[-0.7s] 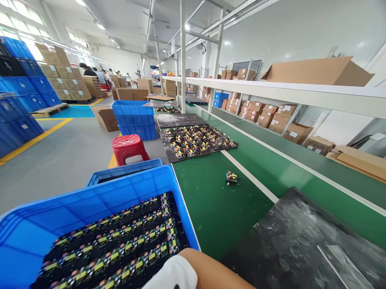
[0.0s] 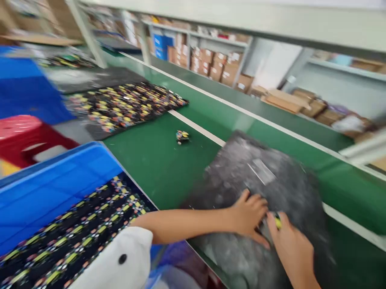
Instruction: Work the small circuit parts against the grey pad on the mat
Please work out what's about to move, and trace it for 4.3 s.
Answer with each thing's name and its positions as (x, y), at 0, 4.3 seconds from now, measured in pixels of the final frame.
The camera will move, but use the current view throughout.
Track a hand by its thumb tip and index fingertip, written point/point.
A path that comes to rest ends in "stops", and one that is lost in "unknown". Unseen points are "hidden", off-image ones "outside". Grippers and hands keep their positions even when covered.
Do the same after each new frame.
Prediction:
small circuit board with yellow transformer: (277, 222) (276, 208)
right hand: (270, 213)/(275, 216) (268, 206)/(276, 210)

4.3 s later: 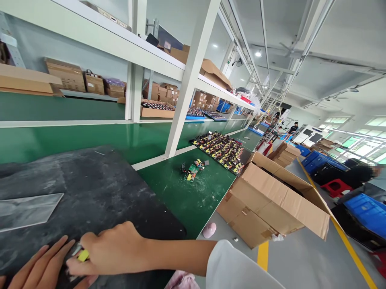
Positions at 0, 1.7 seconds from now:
small circuit board with yellow transformer: (81, 254) (93, 267)
right hand: (54, 282)/(92, 250) (63, 286)/(96, 254)

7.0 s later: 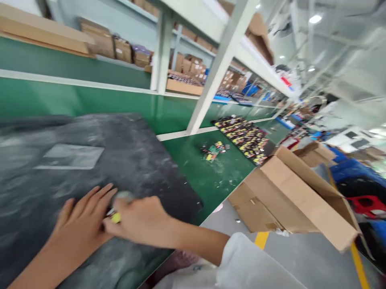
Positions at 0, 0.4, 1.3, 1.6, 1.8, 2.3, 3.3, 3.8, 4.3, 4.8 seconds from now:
small circuit board with yellow transformer: (115, 216) (128, 222) (129, 222) (134, 220) (124, 214) (123, 215) (130, 217) (132, 217) (137, 211) (137, 212)
left hand: (113, 218)/(118, 190) (131, 230)/(121, 199) (132, 231)/(122, 200) (132, 231)/(119, 199) (133, 232)/(119, 199) (133, 231)/(118, 199) (132, 230)/(119, 198) stops
right hand: (97, 227)/(117, 209) (116, 227)/(130, 216) (119, 225)/(134, 217) (122, 224)/(136, 217) (116, 220)/(130, 212) (115, 221)/(130, 213) (119, 220)/(132, 214) (122, 221)/(134, 215) (125, 217)/(138, 211) (125, 217)/(137, 211)

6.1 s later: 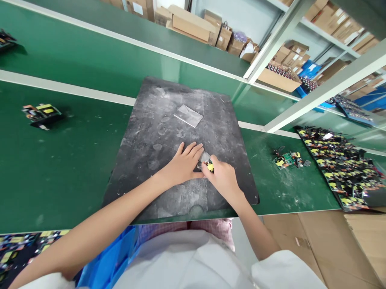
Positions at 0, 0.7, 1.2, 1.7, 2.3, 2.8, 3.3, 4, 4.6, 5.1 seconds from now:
small circuit board with yellow transformer: (210, 166) (210, 167) (211, 172) (212, 172) (212, 172) (211, 173) (211, 174) (211, 175) (211, 169) (212, 174)
right hand: (204, 166)/(210, 167) (205, 166)/(210, 167) (205, 169)/(209, 171) (206, 170)/(211, 172) (206, 170)/(211, 172) (206, 171)/(210, 173) (205, 172)/(210, 173) (206, 173)/(210, 175) (206, 170)/(212, 172) (207, 171)/(213, 173)

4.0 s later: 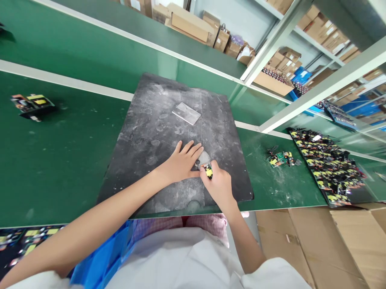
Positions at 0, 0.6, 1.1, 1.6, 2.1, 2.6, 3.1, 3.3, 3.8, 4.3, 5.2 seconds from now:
small circuit board with yellow transformer: (208, 171) (208, 166) (210, 171) (210, 171) (210, 169) (210, 169) (210, 170) (211, 169) (210, 170) (211, 169) (210, 161)

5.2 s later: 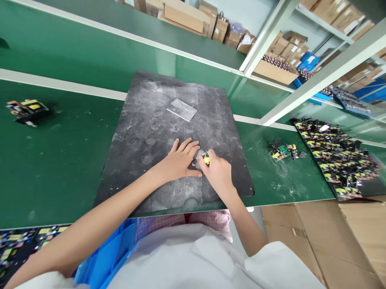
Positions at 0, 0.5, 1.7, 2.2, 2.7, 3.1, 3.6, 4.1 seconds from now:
small circuit board with yellow transformer: (206, 159) (209, 172) (203, 146) (206, 152) (207, 157) (205, 161) (202, 155) (204, 169)
right hand: (203, 162)/(209, 164) (202, 162)/(209, 164) (196, 152)/(205, 149) (198, 152)/(208, 150) (202, 155)/(210, 155) (202, 159)/(207, 161) (199, 158)/(205, 160) (199, 163)/(203, 165)

